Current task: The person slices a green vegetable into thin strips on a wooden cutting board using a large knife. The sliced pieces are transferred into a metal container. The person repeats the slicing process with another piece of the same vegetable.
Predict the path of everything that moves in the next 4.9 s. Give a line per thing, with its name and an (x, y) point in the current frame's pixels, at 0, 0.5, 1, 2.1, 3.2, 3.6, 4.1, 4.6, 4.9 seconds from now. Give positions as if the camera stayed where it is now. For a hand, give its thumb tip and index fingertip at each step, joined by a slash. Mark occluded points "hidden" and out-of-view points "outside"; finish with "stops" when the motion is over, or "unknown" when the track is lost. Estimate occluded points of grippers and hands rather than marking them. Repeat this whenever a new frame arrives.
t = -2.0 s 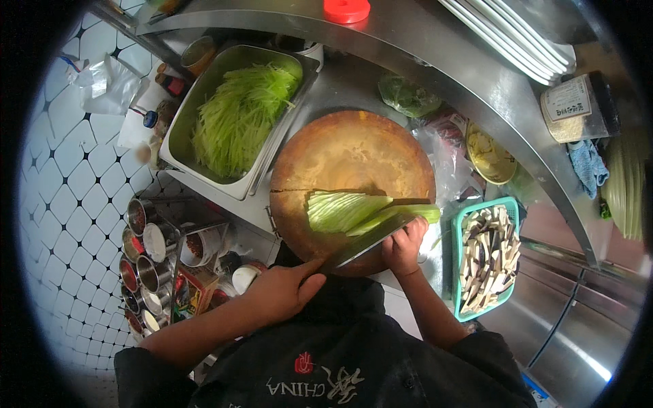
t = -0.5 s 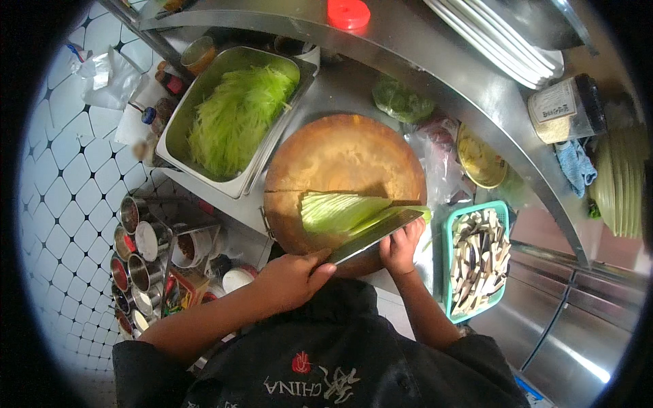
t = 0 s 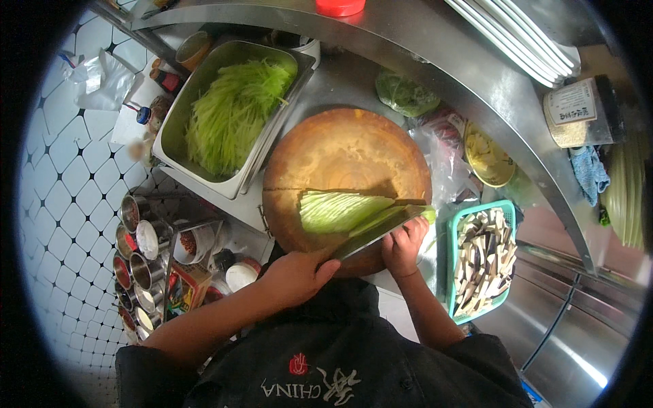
large steel cleaver: (375, 232) (366, 246) (380, 222) (393, 226) (380, 242) (401, 217) (395, 231) (403, 213) (354, 205)
peeled green vegetable chunk: (418, 214) (411, 214) (420, 212) (423, 216) (417, 211) (426, 212) (415, 217) (402, 222) (396, 223)
left hand: (336, 262)/(329, 256) (324, 277)/(319, 266) (348, 251)/(341, 245) (354, 257)/(342, 254) (341, 272)/(333, 265) (369, 244)/(359, 242) (353, 260)/(344, 258) (370, 232)/(357, 240) (304, 242)/(306, 235)
right hand: (384, 230)/(389, 226) (388, 229)/(393, 223) (390, 227)/(395, 223) (397, 227)/(401, 222) (399, 229)/(403, 221) (399, 226)/(405, 221) (400, 228)/(405, 222) (399, 229)/(404, 218) (411, 230)/(405, 215)

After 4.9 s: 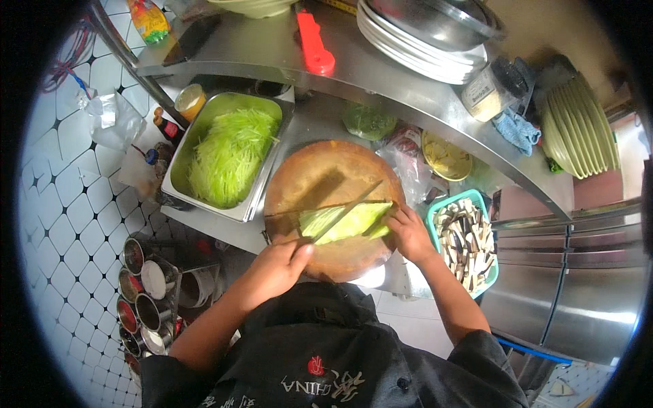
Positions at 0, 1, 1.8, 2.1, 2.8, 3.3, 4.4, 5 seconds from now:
large steel cleaver: (344, 213) (284, 233) (279, 233) (278, 232) (280, 233) (281, 232) (284, 223) (290, 232)
peeled green vegetable chunk: (381, 227) (368, 185) stops
pile of green vegetable slices: (344, 220) (330, 224) (343, 230) (345, 230) (323, 232) (336, 234) (340, 236) (345, 235)
left hand: (309, 248)/(308, 246) (254, 267)/(255, 267) (252, 262)/(252, 267) (253, 264)/(254, 267) (254, 264)/(255, 266) (253, 264)/(254, 266) (256, 273)/(251, 264) (261, 269)/(250, 264)
right hand: (395, 233)/(387, 220) (368, 205)/(368, 200) (295, 242)/(302, 214) (298, 231)/(306, 207) (329, 224)/(335, 205) (312, 232)/(311, 211) (311, 235)/(308, 216) (313, 234)/(310, 225)

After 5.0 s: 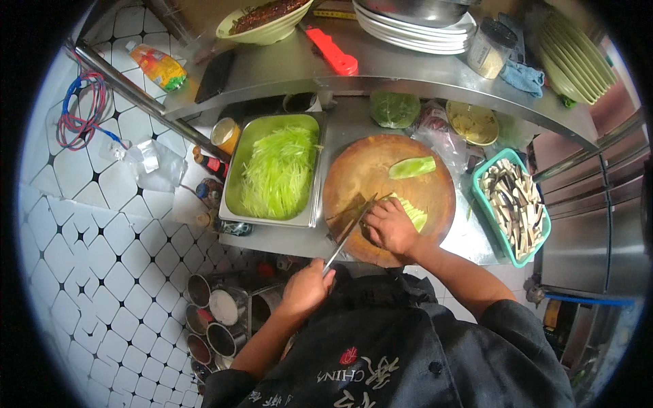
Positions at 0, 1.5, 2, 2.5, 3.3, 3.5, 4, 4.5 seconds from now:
large steel cleaver: (352, 227) (360, 219) (362, 217) (365, 218) (368, 215) (369, 215) (374, 210) (376, 212)
pile of green vegetable slices: (404, 214) (403, 214) (403, 214) (400, 214) (393, 218) (389, 218) stops
left hand: (332, 269)/(319, 267) (340, 261)/(326, 260) (345, 258)/(331, 258) (346, 259)/(332, 258) (349, 258)/(336, 255) (348, 258)/(337, 254) (353, 253)/(342, 249) (356, 254)/(344, 251)
right hand: (373, 224)/(368, 217) (378, 228)/(371, 221) (377, 228)/(372, 222) (380, 230)/(373, 222) (384, 228)/(378, 221) stops

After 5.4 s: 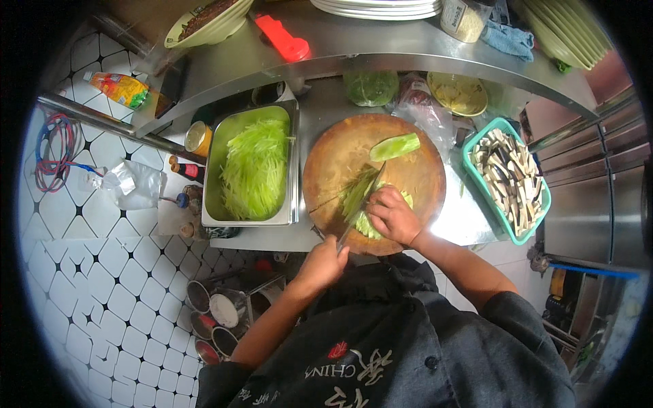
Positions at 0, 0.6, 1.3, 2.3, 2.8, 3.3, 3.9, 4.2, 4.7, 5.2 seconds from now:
large steel cleaver: (363, 203) (364, 203) (368, 200) (371, 202) (369, 204) (373, 202) (372, 204) (373, 203) stops
right hand: (375, 216)/(369, 210) (376, 216)/(371, 208) (381, 218)/(376, 211) (381, 218)/(375, 210) (380, 218)/(377, 210) (381, 218)/(378, 208) (397, 233)/(379, 216) stops

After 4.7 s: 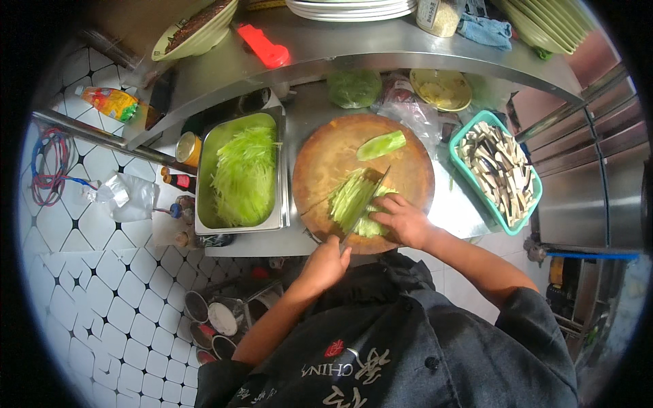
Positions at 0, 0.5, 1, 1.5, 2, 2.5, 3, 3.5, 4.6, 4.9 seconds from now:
large steel cleaver: (363, 204) (366, 205) (366, 204) (370, 207) (372, 208) (374, 207) (376, 206) (375, 210) (382, 210) (382, 213)
left hand: (349, 250)/(336, 247) (349, 253)/(335, 249) (351, 253)/(337, 249) (352, 250)/(339, 248) (354, 252)/(340, 248) (355, 251)/(342, 246) (356, 254)/(342, 251) (358, 256)/(344, 253) stops
right hand: (389, 232)/(371, 217) (391, 233)/(371, 218) (390, 233)/(374, 217) (390, 234)/(375, 219) (391, 233)/(377, 219) (392, 234)/(379, 221) (391, 233)/(378, 223) (390, 231)/(380, 222) (391, 230)/(384, 220) (393, 232)/(386, 220)

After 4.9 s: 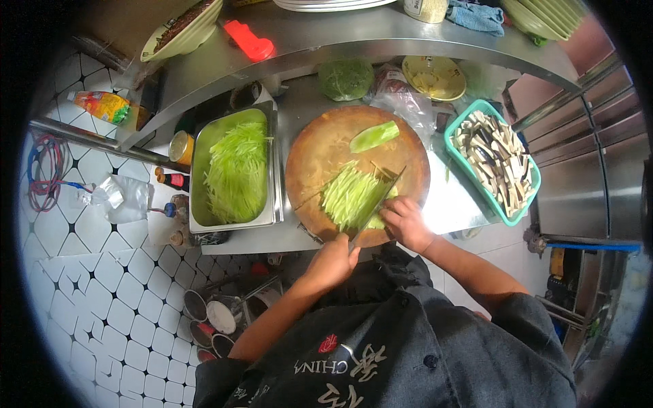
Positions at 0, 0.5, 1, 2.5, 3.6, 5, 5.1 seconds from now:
large steel cleaver: (377, 204) (378, 205) (379, 209) (379, 217) (373, 204) (343, 199) (338, 205)
left hand: (357, 249)/(344, 245) (356, 255)/(341, 252) (358, 255)/(345, 251) (356, 260)/(343, 255) (341, 250)/(327, 239) (335, 270)/(326, 259) (323, 270)/(318, 265)
right hand: (389, 223)/(381, 211) (388, 224)/(381, 214) (389, 227)/(383, 215) (389, 228)/(388, 219) (430, 205)/(427, 190) (346, 212)/(356, 187) (342, 215)/(352, 188)

